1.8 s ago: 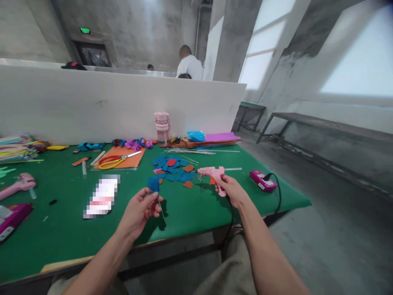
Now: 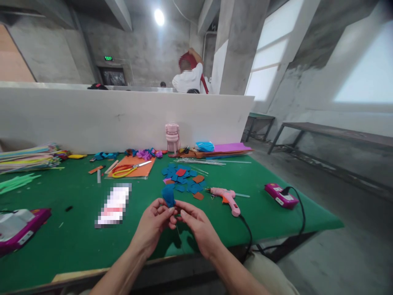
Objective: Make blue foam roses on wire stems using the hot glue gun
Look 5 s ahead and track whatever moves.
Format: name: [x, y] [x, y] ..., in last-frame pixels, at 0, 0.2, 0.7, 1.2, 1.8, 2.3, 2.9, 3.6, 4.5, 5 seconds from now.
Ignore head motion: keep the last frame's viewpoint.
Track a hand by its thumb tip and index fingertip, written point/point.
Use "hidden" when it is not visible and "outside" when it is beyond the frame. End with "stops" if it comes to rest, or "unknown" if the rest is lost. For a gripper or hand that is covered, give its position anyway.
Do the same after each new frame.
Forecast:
blue foam rose on wire stem: [169, 196] [169, 196] [171, 196] [169, 195] [179, 197] [182, 199] [190, 212] [180, 204] [174, 210] [183, 214]
left hand: [176, 208]/[171, 206] [177, 208]/[171, 206] [179, 208]/[170, 209] [175, 208]/[169, 207] [184, 211]/[176, 212] [185, 214]/[178, 215] [184, 219]/[185, 210] [169, 210]/[177, 210] [178, 212]/[183, 209] [175, 211]/[182, 206]
right hand: [179, 212]/[173, 201] [179, 216]/[173, 202] [173, 229]/[173, 203] [188, 204]/[184, 207] [182, 209]/[180, 207] [180, 215]/[181, 211] [189, 218]/[186, 212] [203, 201]/[196, 200] [201, 206]/[195, 224] [194, 210]/[188, 232]

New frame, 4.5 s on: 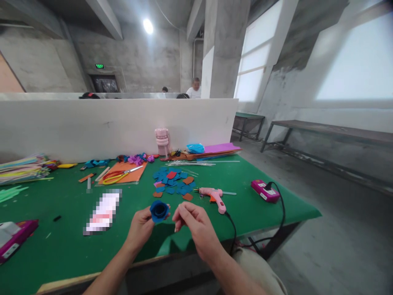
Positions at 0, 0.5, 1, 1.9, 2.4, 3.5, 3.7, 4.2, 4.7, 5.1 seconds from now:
blue foam rose on wire stem: [160, 211] [166, 214] [164, 204] [166, 197] [167, 206] [173, 206] stops
left hand: [163, 213]/[169, 210] [161, 212]/[167, 207] [161, 213]/[167, 215] [159, 212]/[167, 206] [153, 207]/[162, 199] [161, 211]/[168, 204] [158, 210]/[165, 202] [155, 209]/[162, 199] stops
right hand: [179, 205]/[175, 222] [173, 209]/[169, 230] [187, 197]/[184, 203] [180, 201]/[180, 206] [179, 202]/[171, 202] [180, 201]/[175, 202] [180, 202]/[175, 201] [178, 203]/[172, 207] [176, 209]/[174, 202] [174, 212]/[171, 207]

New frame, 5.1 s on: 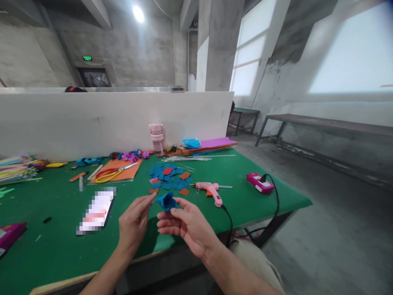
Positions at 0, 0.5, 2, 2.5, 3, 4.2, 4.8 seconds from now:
blue foam rose on wire stem: [168, 202] [168, 202] [170, 202] [170, 204] [170, 204] [171, 202] [167, 189]
left hand: [150, 205]/[156, 195] [148, 205]/[155, 194] [152, 206]/[159, 197] [152, 207]/[160, 198] [152, 207]/[160, 198] [153, 208]/[160, 199] [169, 210]/[173, 208]
right hand: [169, 208]/[166, 203] [169, 209]/[171, 196] [175, 201]/[174, 198] [176, 199]/[173, 201] [176, 199]/[176, 206] [182, 197]/[179, 198] [166, 206]/[165, 206]

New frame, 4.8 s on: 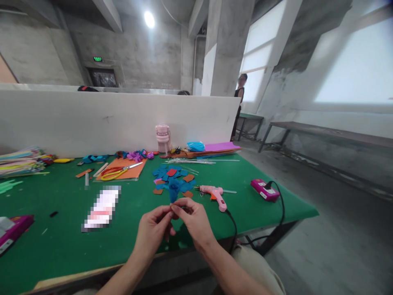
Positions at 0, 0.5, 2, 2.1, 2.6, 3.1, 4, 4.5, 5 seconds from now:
blue foam rose on wire stem: [174, 190] [169, 193] [154, 193] [155, 194] [150, 192] stops
pink hot glue gun: [214, 193] [214, 193] [214, 192] [214, 192] [191, 184] [184, 192] [181, 193] stops
left hand: [175, 211]/[179, 209] [167, 206]/[168, 200] [161, 207]/[163, 203] [163, 207]/[164, 203] [159, 203]/[160, 200] [159, 204]/[160, 203] stops
right hand: [173, 207]/[172, 207] [174, 208]/[172, 211] [217, 200]/[220, 200] [218, 198]/[219, 199] [197, 195]/[193, 198] [189, 203]/[187, 200] [187, 205]/[185, 203] [187, 207]/[185, 196] [187, 207]/[185, 197]

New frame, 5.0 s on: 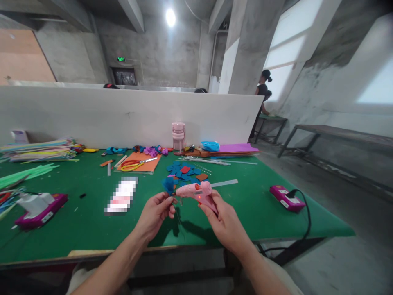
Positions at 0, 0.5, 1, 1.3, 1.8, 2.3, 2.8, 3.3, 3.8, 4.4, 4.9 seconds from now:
blue foam rose on wire stem: [169, 185] [168, 185] [171, 187] [175, 190] [181, 191] [182, 191] [180, 192] [178, 190] [184, 202] [178, 199] [181, 204]
pink hot glue gun: [197, 191] [222, 181] [226, 192] [229, 193] stops
left hand: [176, 199]/[174, 198] [175, 198]/[176, 196] [177, 201]/[179, 198] [182, 203]/[182, 202] [187, 206]/[186, 210] [185, 206]/[185, 211] [185, 207]/[184, 209] [183, 204]/[183, 204] [179, 209]/[182, 212] [167, 200]/[172, 193] [169, 200]/[174, 195]
right hand: [203, 204]/[201, 194] [226, 188]/[225, 190] [233, 195]/[235, 195] [201, 194]/[202, 191] [178, 204]/[183, 200] [180, 203]/[183, 203] [189, 197]/[186, 198] [195, 194]/[193, 197] [191, 207]/[188, 199] [185, 210]/[184, 206] [183, 210]/[182, 210]

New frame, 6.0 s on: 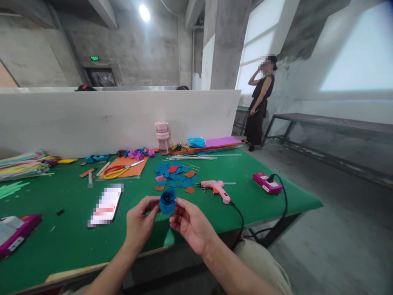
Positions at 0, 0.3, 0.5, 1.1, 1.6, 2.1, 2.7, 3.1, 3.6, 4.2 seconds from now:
blue foam rose on wire stem: [168, 202] [167, 201] [172, 206] [178, 217] [178, 220] [177, 213] [179, 217] [178, 217] [177, 212] [177, 208]
left hand: [160, 205]/[163, 201] [158, 206]/[163, 201] [160, 207]/[167, 206] [167, 216]/[172, 222] [169, 217]/[169, 226] [166, 214]/[168, 221] [169, 217]/[172, 222] [169, 217]/[171, 222] [169, 215]/[170, 221] [168, 213]/[170, 219]
right hand: [179, 198]/[175, 203] [188, 189]/[182, 191] [188, 191]/[181, 189] [182, 209]/[182, 209] [183, 206]/[182, 210] [184, 205]/[181, 208] [183, 207]/[184, 211] [182, 207]/[184, 210] [183, 206]/[186, 207] [185, 212]/[186, 209]

